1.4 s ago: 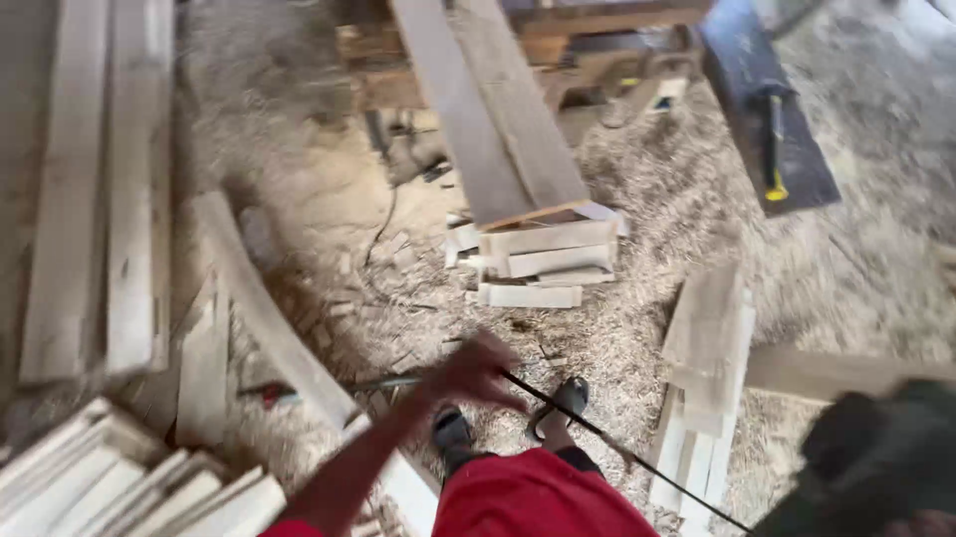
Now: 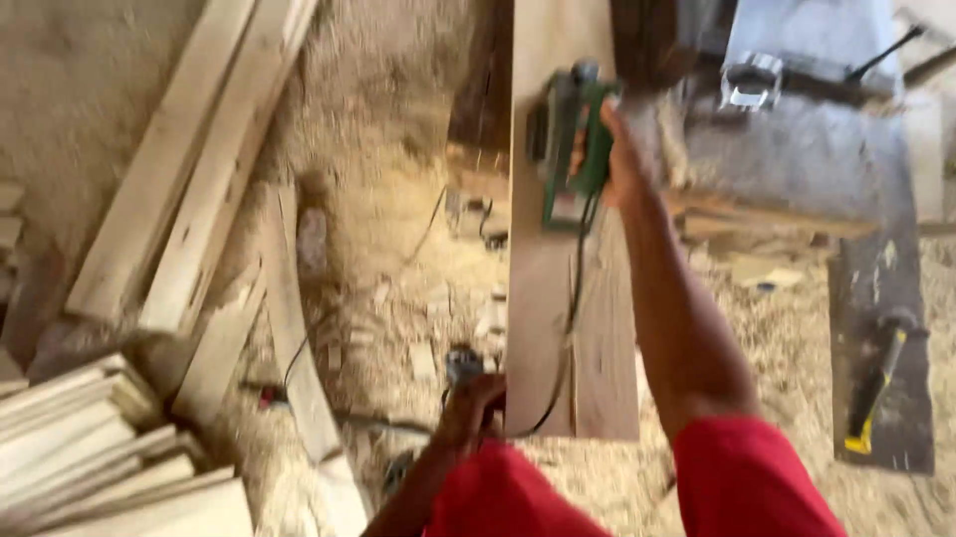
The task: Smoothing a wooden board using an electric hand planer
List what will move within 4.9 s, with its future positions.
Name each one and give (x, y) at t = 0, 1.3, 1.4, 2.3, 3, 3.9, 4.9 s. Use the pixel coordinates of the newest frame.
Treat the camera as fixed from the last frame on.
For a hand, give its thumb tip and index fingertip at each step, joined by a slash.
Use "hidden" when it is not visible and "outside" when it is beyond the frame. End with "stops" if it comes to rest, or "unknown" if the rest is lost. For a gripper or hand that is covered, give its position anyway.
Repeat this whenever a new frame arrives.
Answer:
green electric hand planer: (571, 146) (581, 172) (574, 233) (567, 229) outside (598, 131) (637, 165)
black power cord: (550, 406) (557, 441) (531, 489) (512, 434) outside (535, 409) (645, 450)
left hand: (505, 377)/(512, 391) (461, 385)/(476, 394) (438, 381)/(467, 375) (484, 380)/(488, 405) (486, 416)/(494, 403) (401, 387)/(428, 378) (526, 449)/(528, 426)
right hand: (610, 105)/(583, 121) (622, 134)/(596, 152) (628, 190)/(597, 203) (612, 199)/(584, 211) outside (648, 88)/(614, 120) (684, 121)/(647, 145)

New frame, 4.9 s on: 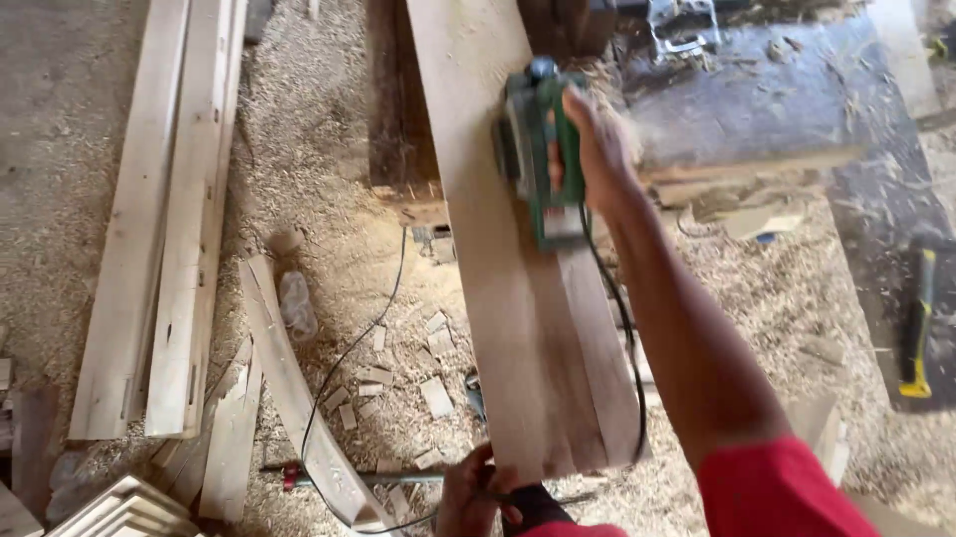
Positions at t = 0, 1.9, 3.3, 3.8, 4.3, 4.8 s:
green electric hand planer: (544, 152) (526, 67) (543, 110) (593, 215) (599, 374) (536, 94)
black power cord: (639, 440) hidden (623, 370) (541, 415) (506, 481) (624, 346)
right hand: (572, 97)/(548, 130) outside/(532, 23) (582, 66)/(560, 97) (637, 182)/(612, 214) (663, 387)/(621, 392) (575, 48)/(552, 76)

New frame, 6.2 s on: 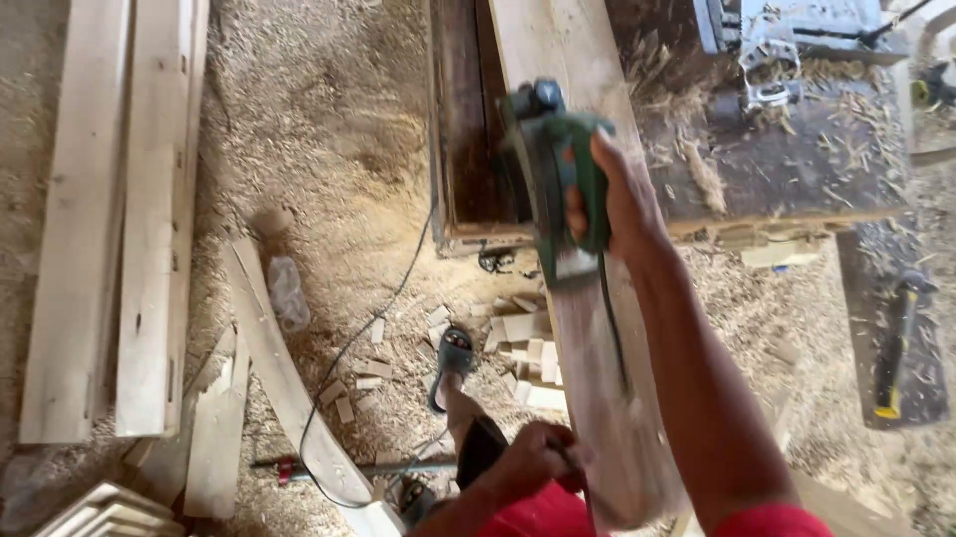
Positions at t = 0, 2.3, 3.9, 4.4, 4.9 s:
green electric hand planer: (556, 182) outside outside outside (582, 156)
black power cord: (635, 500) (558, 241) outside (543, 106) (482, 175)
left hand: (592, 459)/(586, 469) (377, 295)/(380, 285) (490, 35)/(492, 25) (402, 115)/(410, 113) outside
right hand: (599, 145)/(563, 167) outside outside outside (623, 176)/(599, 203)

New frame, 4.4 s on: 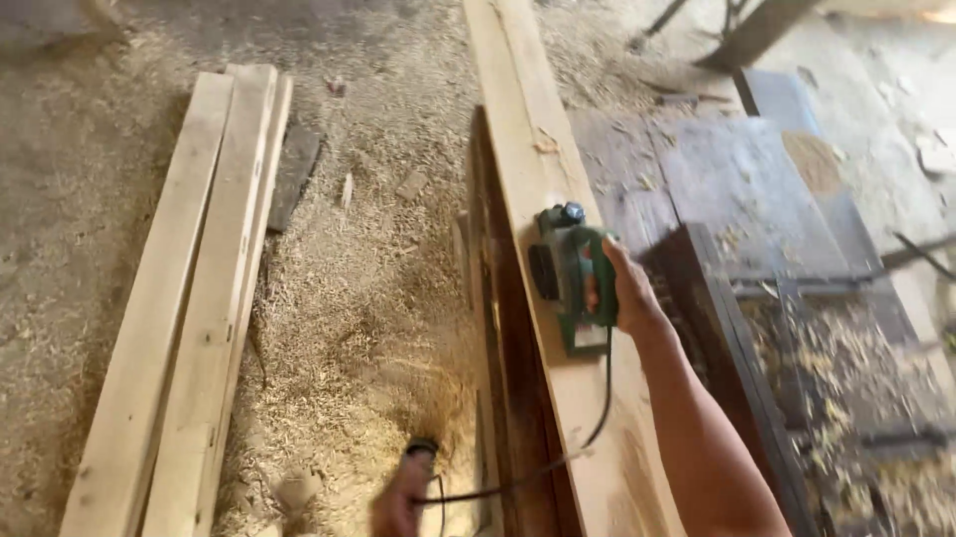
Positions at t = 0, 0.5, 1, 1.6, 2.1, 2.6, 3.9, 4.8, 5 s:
green electric hand planer: (574, 277) outside (596, 502) (504, 241) (532, 238) outside outside (541, 436) outside
black power cord: (568, 456) outside outside (527, 401) (381, 392) outside outside outside outside
left hand: (426, 469)/(433, 458) (404, 444)/(401, 412) outside (433, 432)/(438, 428) (267, 423)/(264, 402) (566, 390)/(580, 366) unknown
right hand: (610, 242)/(587, 259) outside (635, 532)/outside (536, 207)/(517, 228) (564, 196)/(553, 237) outside outside (509, 456)/(522, 450) outside

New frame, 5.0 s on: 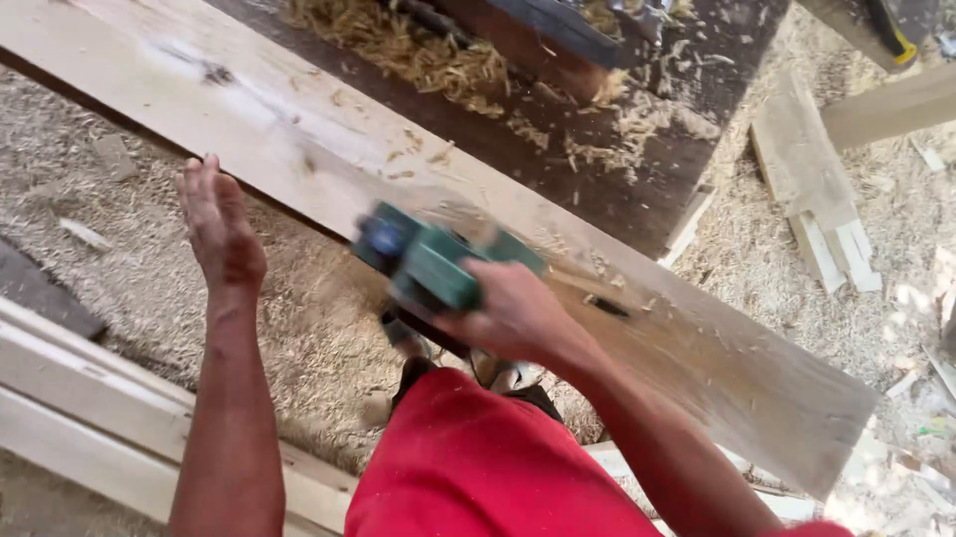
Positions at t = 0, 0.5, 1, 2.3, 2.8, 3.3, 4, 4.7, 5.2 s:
green electric hand planer: (441, 276) outside (719, 433) hidden (710, 413) (634, 358) (430, 237) (133, 108) (267, 127)
black power cord: (538, 385) (714, 478) (543, 377) hidden (548, 383) (691, 445) (486, 342) (313, 243) (367, 269)
left hand: (227, 179)/(216, 156) (450, 201)/(355, 147) (428, 190)/(326, 142) (358, 194)/(300, 164) (393, 192)/(330, 169) (382, 189)/(317, 161) (346, 252)/(344, 227) (572, 307)/(580, 254) (462, 343)/(436, 347)
right hand: (440, 333)/(459, 305) outside (759, 498)/(769, 488) unknown

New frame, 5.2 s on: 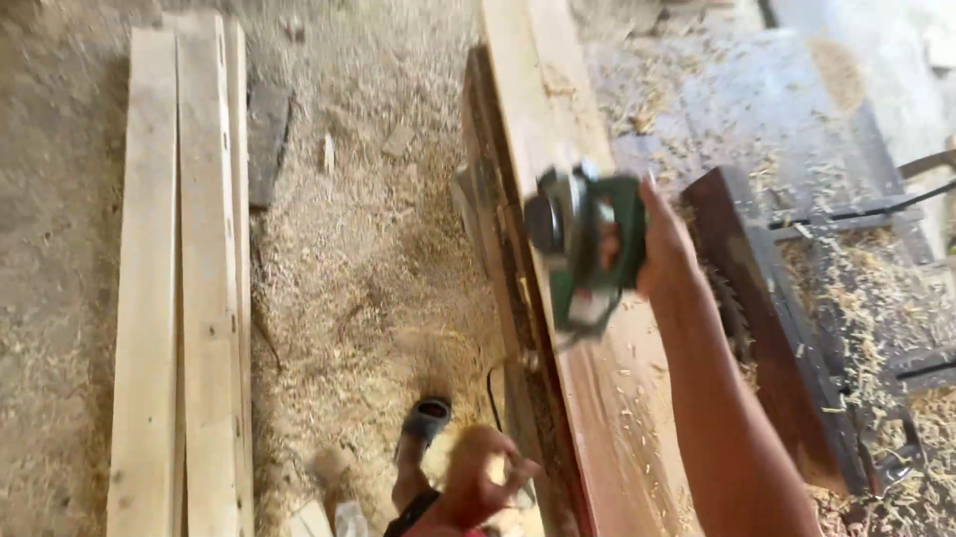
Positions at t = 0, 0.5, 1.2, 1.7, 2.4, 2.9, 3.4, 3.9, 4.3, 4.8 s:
green electric hand planer: (583, 246) outside outside outside (601, 378) (666, 442) outside outside outside (639, 361)
black power cord: (530, 361) outside outside outside outside (505, 514) outside outside outside outside
left hand: (546, 475)/(521, 458) outside outside/(523, 511) outside/(547, 523) outside/(545, 521) (302, 448)/(315, 444) outside/(569, 477) outside/(532, 483) outside/(538, 512) outside/(548, 528)
right hand: (649, 174)/(609, 205) outside outside outside (605, 346)/(596, 391) (686, 373)/(671, 421) outside outside outside (644, 313)/(629, 352)

